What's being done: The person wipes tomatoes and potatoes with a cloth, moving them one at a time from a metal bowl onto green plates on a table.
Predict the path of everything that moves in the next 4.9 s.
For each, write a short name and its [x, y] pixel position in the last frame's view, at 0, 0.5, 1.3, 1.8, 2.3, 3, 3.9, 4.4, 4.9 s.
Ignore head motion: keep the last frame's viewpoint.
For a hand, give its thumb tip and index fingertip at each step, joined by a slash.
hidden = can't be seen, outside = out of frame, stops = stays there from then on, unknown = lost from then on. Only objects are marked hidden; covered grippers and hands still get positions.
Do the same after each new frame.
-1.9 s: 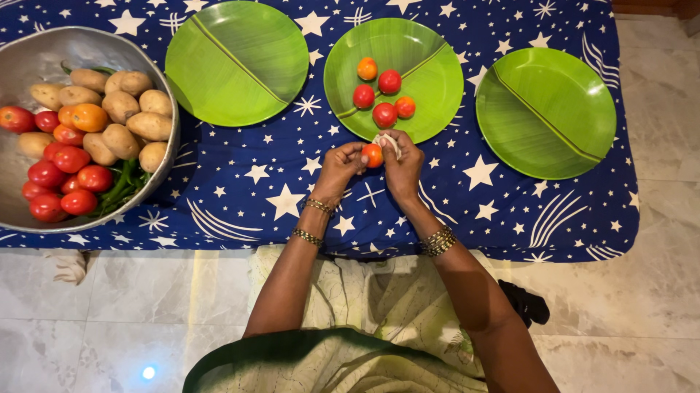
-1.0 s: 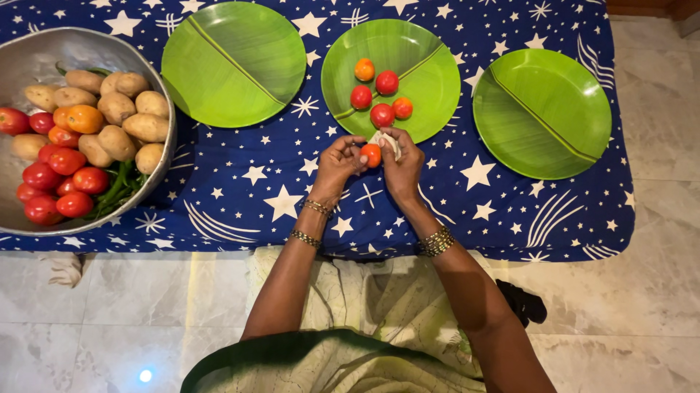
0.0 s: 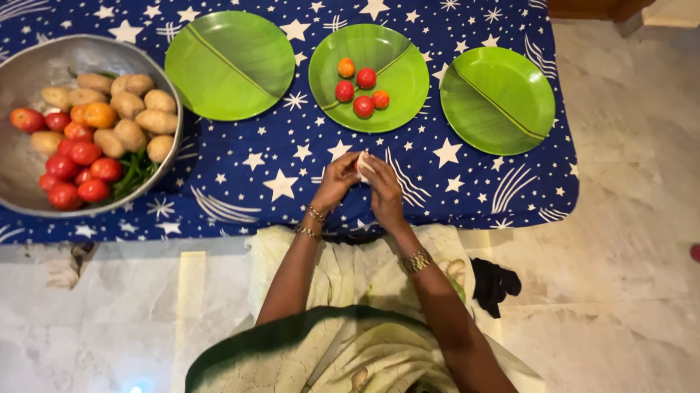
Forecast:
small red tomato: [360, 164] [366, 175] [362, 169] hidden hidden [367, 178] [369, 173] [366, 179] [361, 177]
small white cloth: [363, 166] [382, 187] [395, 178] [371, 183] [373, 179] [379, 179] [385, 175] [381, 175] [389, 167]
left hand: [363, 175]/[365, 153] [373, 184]/[368, 165] [365, 169]/[360, 155] [363, 177]/[361, 154] [370, 181]/[368, 169] [378, 190]/[369, 172] [378, 183]/[368, 163] [368, 193]/[360, 171] [366, 190]/[356, 169]
right hand: [374, 180]/[362, 167] [380, 193]/[379, 177] [396, 184]/[402, 165] [379, 187]/[369, 177] [381, 182]/[372, 172] [388, 180]/[378, 172] [393, 178]/[385, 169] [388, 179]/[381, 168] [401, 175]/[390, 165]

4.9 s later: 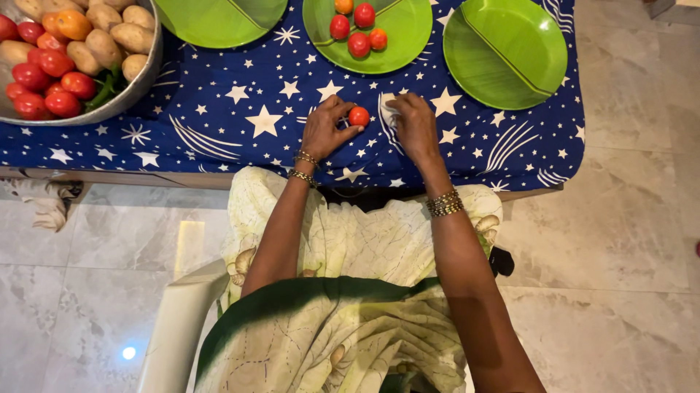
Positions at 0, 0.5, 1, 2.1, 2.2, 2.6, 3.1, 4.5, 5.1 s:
small white cloth: [388, 107] [379, 109] [365, 114] [355, 116] [365, 112] [349, 134] [354, 126] [354, 118] [360, 117]
right hand: [399, 117]/[389, 104] [391, 115]/[379, 103] [375, 116]/[363, 106] [367, 123]/[354, 111] [376, 117]/[364, 102] [359, 139]/[348, 129] [362, 134]/[353, 123] [362, 124]/[353, 109] [370, 123]/[360, 108]

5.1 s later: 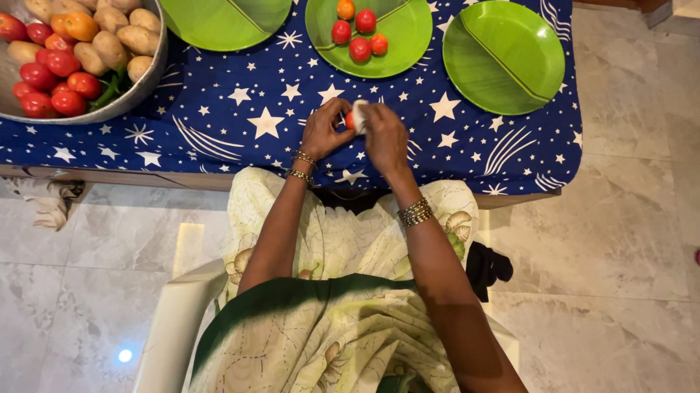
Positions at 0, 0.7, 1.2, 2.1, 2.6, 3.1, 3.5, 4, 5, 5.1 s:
small white cloth: [360, 117] [374, 118] [356, 115] [379, 116] [361, 121] [353, 119] [363, 119] [362, 127] [374, 120] [359, 126]
right hand: [370, 123]/[360, 109] [384, 123]/[375, 110] [365, 120]/[357, 108] [390, 120]/[382, 101] [369, 123]/[362, 109] [363, 129]/[354, 112] [372, 126]/[366, 113] [370, 131]/[367, 119] [381, 126]/[379, 116] [366, 136]/[364, 122]

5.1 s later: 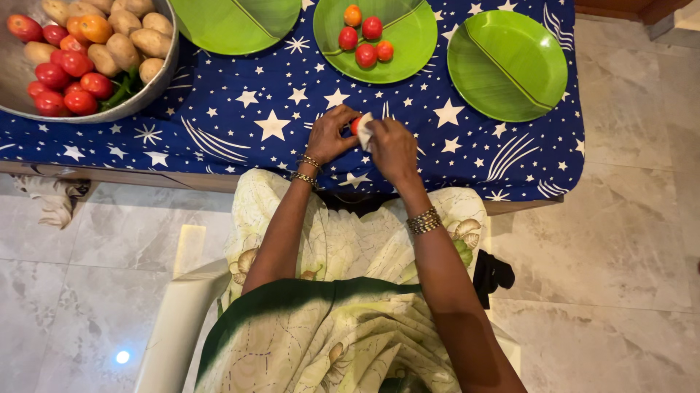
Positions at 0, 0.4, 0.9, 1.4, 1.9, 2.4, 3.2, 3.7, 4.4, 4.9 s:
right hand: [372, 140]/[370, 126] [385, 137]/[378, 128] [374, 135]/[368, 125] [370, 136]/[365, 122] [377, 133]/[371, 119] [381, 130]/[378, 115] [370, 136]/[366, 124] [367, 139]/[365, 127] stops

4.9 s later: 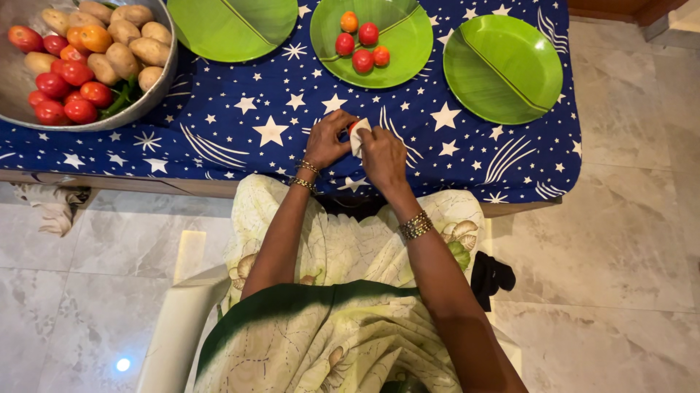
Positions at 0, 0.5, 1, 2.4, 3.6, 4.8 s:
small red tomato: [352, 127] [352, 127] [354, 129] [353, 127] [345, 122] [341, 114]
left hand: [360, 140]/[358, 119] [361, 140]/[358, 119] [361, 142]/[358, 118] [360, 141]/[358, 119] [353, 135]/[353, 113] [348, 123]/[346, 107]
right hand: [364, 143]/[361, 131] [366, 144]/[362, 131] [370, 139]/[368, 127] [367, 142]/[365, 130] [365, 130]/[362, 116] [354, 135]/[355, 121]

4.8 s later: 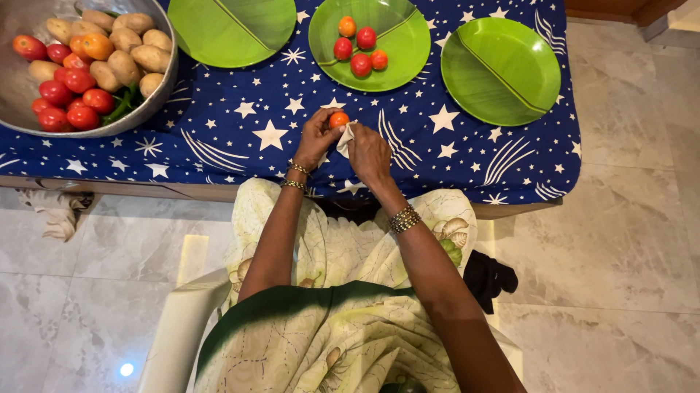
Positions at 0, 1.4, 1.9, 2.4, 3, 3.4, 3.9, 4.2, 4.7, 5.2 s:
small white cloth: [346, 140] [359, 128] [344, 131] [333, 144] [353, 133] [344, 139] [339, 143] [358, 128] [337, 148] [352, 144]
left hand: [345, 128]/[343, 113] [335, 119]/[339, 107] [342, 132]/[341, 109] [331, 119]/[337, 108] [345, 132]/[343, 107] [342, 126]/[342, 108] [343, 126]/[343, 109] [340, 123]/[345, 110] [340, 123]/[347, 111] [330, 113]/[340, 108]
right hand: [351, 140]/[352, 126] [365, 134]/[363, 121] [350, 139]/[346, 127] [341, 150]/[332, 138] [359, 139]/[355, 127] [349, 145]/[345, 132] [346, 149]/[340, 137] [363, 135]/[363, 121] [345, 150]/[341, 140] [355, 148]/[357, 136]

